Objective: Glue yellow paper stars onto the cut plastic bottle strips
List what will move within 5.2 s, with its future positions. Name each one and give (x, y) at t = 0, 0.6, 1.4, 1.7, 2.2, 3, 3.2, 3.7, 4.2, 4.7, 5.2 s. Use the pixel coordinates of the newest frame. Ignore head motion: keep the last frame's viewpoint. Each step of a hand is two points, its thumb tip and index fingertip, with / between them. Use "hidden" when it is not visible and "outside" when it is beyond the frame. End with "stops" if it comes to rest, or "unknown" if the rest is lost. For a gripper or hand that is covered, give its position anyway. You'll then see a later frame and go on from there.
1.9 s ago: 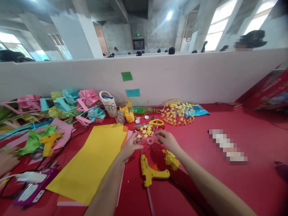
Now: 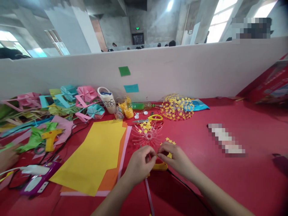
yellow hot glue gun: (154, 167) (146, 164) (161, 150) (163, 148) (163, 147) (163, 147) (163, 147) (163, 147) (153, 163) (143, 170) (148, 169)
yellow paper star: (156, 156) (132, 142) (135, 138) (141, 138) (142, 138) (142, 137) (142, 138) (142, 138) (135, 134) (146, 141) (152, 144)
left hand: (155, 156)/(155, 158) (134, 142)/(132, 145) (135, 139)/(134, 140) (141, 140)/(141, 141) (141, 140)/(141, 141) (141, 139)/(142, 141) (141, 139)/(141, 141) (141, 139)/(142, 141) (135, 137)/(135, 138) (146, 142)/(147, 145) (151, 146)/(151, 148)
right hand: (159, 154)/(159, 158) (160, 170)/(155, 166) (156, 156)/(157, 153) (158, 153)/(154, 149) (159, 152)/(154, 149) (159, 152)/(156, 151) (159, 152)/(156, 151) (158, 153)/(157, 152) (154, 168)/(157, 166) (153, 166)/(150, 164) (157, 145)/(154, 146)

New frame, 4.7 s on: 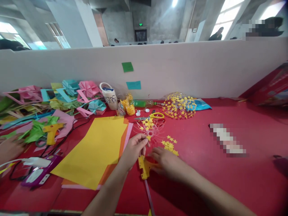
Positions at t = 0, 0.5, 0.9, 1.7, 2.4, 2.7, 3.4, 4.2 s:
yellow paper star: (148, 138) (155, 141) (155, 138) (153, 132) stops
left hand: (149, 139)/(149, 142) (154, 143)/(153, 145) (155, 139)/(154, 142) (152, 133)/(152, 131) (153, 133)/(155, 132) (154, 133)/(155, 132) stops
right hand: (154, 163)/(151, 160) (160, 142)/(157, 143) (159, 138)/(159, 138) (158, 129)/(157, 130) (157, 129)/(155, 131) (158, 130)/(156, 131) (158, 131)/(156, 132) (162, 130)/(155, 131)

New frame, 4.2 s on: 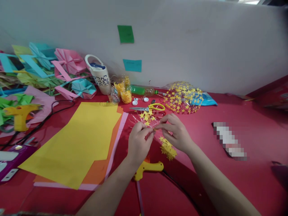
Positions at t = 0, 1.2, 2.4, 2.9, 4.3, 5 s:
clear plastic bottle top cut into strips: (148, 122) (149, 126) (149, 126) (149, 130) stops
yellow paper star: (154, 130) (152, 129) (152, 129) (147, 126) hidden hidden
left hand: (153, 131)/(154, 131) (151, 131)/(150, 130) (150, 131)/(151, 130) (151, 134)/(152, 132) (129, 130)/(131, 128) (133, 128)/(136, 126)
right hand: (163, 128)/(155, 128) (158, 129)/(155, 127) (156, 132)/(153, 133) (169, 122)/(165, 123) (167, 150)/(168, 153) (162, 139)/(162, 138)

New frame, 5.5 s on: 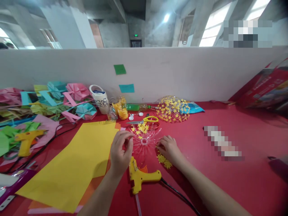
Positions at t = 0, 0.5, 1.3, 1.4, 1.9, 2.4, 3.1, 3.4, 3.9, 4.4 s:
yellow hot glue gun: (139, 176) (139, 176) (139, 176) (139, 176) (137, 177) (135, 185) (161, 156) (160, 156) (160, 157) (141, 178)
yellow paper star: hidden (164, 141) (150, 160) (150, 160) (128, 144) (120, 134) (136, 145) (136, 145) (136, 145) (126, 139)
left hand: (131, 139)/(134, 138) (145, 149)/(148, 149) (146, 160)/(147, 163) (146, 160)/(147, 164) (128, 146)/(129, 150) (120, 136)/(119, 138) (134, 146)/(134, 150) (133, 146)/(134, 150) (133, 146)/(134, 149) (124, 142)/(125, 144)
right hand: (158, 146)/(158, 147) (166, 141)/(164, 143) (154, 159)/(151, 158) (154, 159)/(150, 158) (150, 177)/(147, 176) (152, 189)/(143, 182) (154, 164)/(151, 157) (154, 164)/(151, 161) (153, 164)/(151, 161) (147, 182)/(146, 179)

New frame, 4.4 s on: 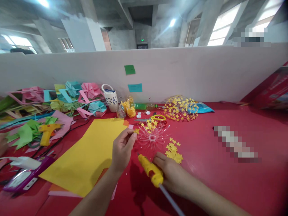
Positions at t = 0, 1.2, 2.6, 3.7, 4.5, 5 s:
yellow hot glue gun: (151, 170) (153, 162) stops
yellow paper star: (137, 131) hidden (158, 135) stops
left hand: (135, 134)/(136, 136) (157, 147)/(159, 141) (155, 137)/(157, 138) (155, 138)/(158, 142) (155, 138)/(157, 141) (157, 137)/(158, 139)
right hand: (157, 175)/(155, 172) (170, 125)/(170, 128) (159, 132)/(162, 136) (159, 135)/(161, 138) (161, 140)/(161, 138) (162, 135)/(161, 137)

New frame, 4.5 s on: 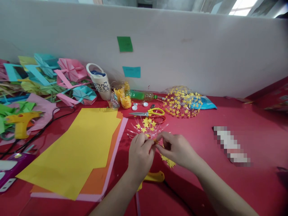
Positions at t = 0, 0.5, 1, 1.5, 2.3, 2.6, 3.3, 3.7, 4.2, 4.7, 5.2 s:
yellow paper star: (155, 142) (156, 141) (155, 141) (154, 142) (152, 140) (152, 139) (152, 137) (151, 138) (154, 139) (148, 135) (148, 135)
right hand: (158, 146)/(158, 142) (160, 140)/(159, 142) (162, 143)/(156, 143) (161, 144)/(156, 143) (159, 142)/(155, 141) (159, 142)/(154, 140) (158, 142)/(154, 139) (157, 144)/(154, 141) (158, 140)/(159, 143) (168, 133)/(168, 138) (165, 137)/(163, 137)

